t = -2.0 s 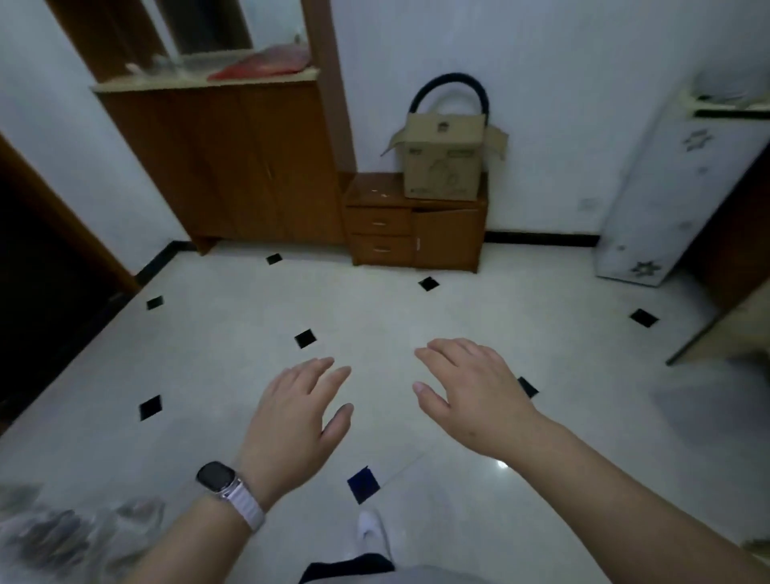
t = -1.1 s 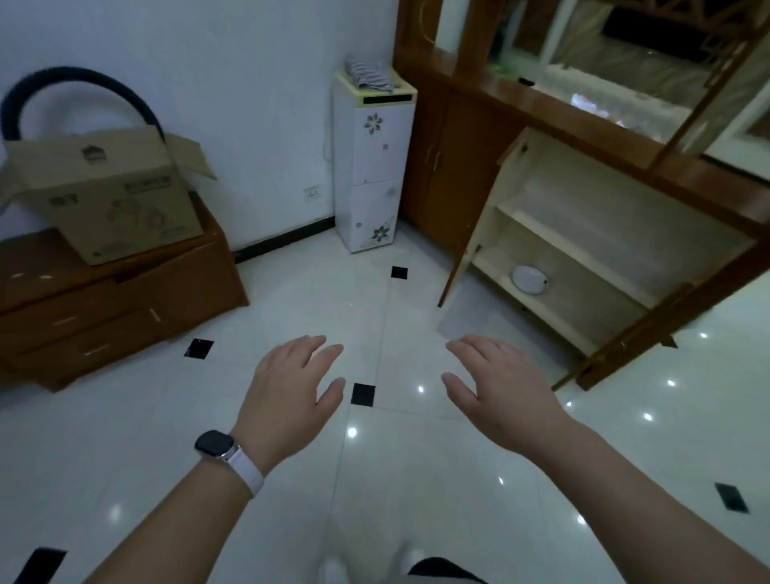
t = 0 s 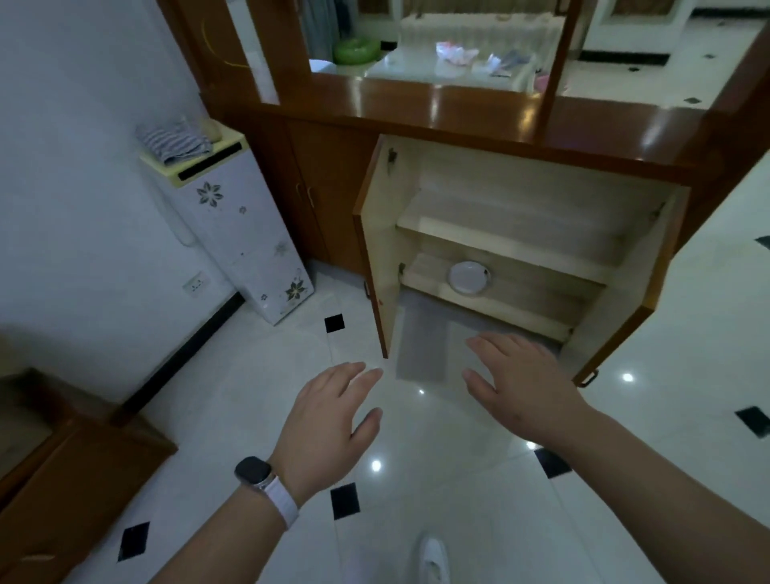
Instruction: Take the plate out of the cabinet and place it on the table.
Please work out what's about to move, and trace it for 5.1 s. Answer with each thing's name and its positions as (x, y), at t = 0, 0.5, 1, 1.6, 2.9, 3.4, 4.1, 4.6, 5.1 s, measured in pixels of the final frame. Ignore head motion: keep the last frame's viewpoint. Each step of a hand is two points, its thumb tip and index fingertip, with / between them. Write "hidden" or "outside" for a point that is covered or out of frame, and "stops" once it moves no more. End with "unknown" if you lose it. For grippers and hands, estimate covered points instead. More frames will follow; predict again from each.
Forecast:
white plate with cartoon figures on the rim: (469, 277) (469, 277) (469, 277) (469, 277) (469, 277) (469, 277) (470, 278) (468, 280) (459, 292)
left hand: (375, 410)/(375, 373) (423, 325)/(426, 301) (411, 239)/(418, 225) (424, 213)/(431, 205) (459, 284)/(458, 279) (454, 286)/(450, 281) (453, 282)/(451, 277) (451, 284)/(450, 278) (441, 299)/(440, 288)
right hand: (466, 370)/(472, 345) (504, 303)/(508, 292) (467, 232)/(478, 225) (458, 212)/(473, 220) (479, 290)/(486, 287) (484, 296)/(491, 294) (483, 286)/(486, 285) (483, 289)/(485, 285) (477, 301)/(477, 294)

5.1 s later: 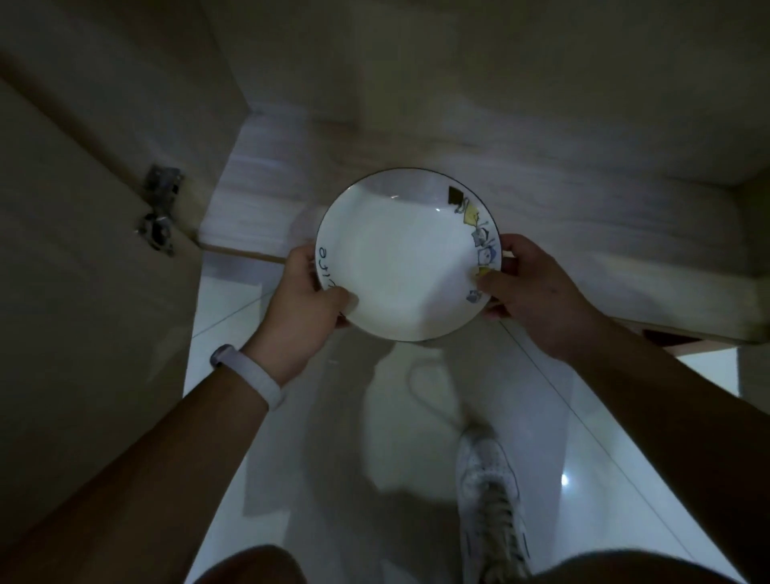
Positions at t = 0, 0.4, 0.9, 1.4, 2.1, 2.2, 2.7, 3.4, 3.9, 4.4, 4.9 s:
white plate with cartoon figures on the rim: (408, 254) (385, 274) hidden hidden hidden hidden hidden hidden hidden hidden hidden
left hand: (346, 293)/(331, 252) (285, 371)/(237, 286) unknown
right hand: (479, 277)/(476, 251) (529, 309)/(503, 245) unknown

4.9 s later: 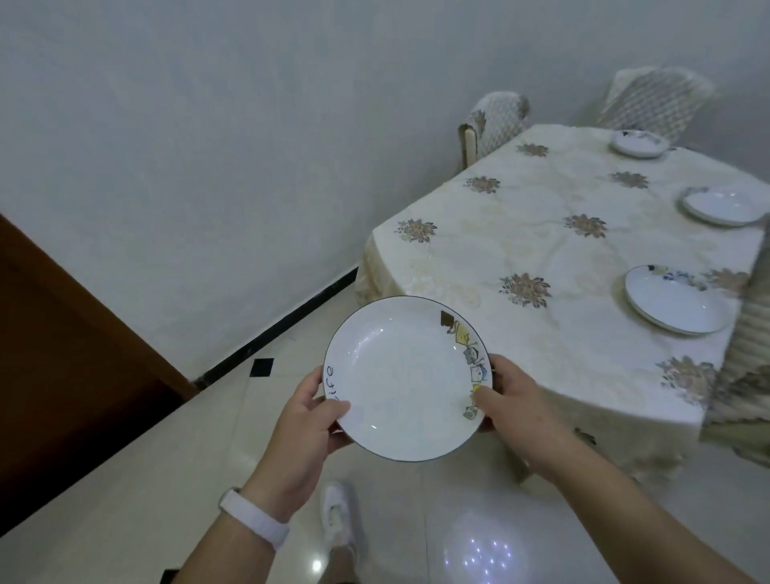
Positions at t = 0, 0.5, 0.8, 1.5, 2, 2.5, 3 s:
white plate with cartoon figures on the rim: (408, 378) (338, 256) (346, 247) (444, 247) (499, 265) (500, 292) (498, 288)
left hand: (346, 408)/(349, 365) (292, 269)/(301, 239) (305, 253)/(316, 231) (405, 244)/(421, 228) (459, 259)/(479, 247) (462, 281)/(486, 270) (463, 268)/(475, 262)
right hand: (478, 397)/(457, 370) (387, 279)/(375, 255) (386, 271)/(379, 249) (474, 275)/(473, 255) (524, 296)/(531, 276) (515, 322)/(532, 312) (519, 316)/(529, 318)

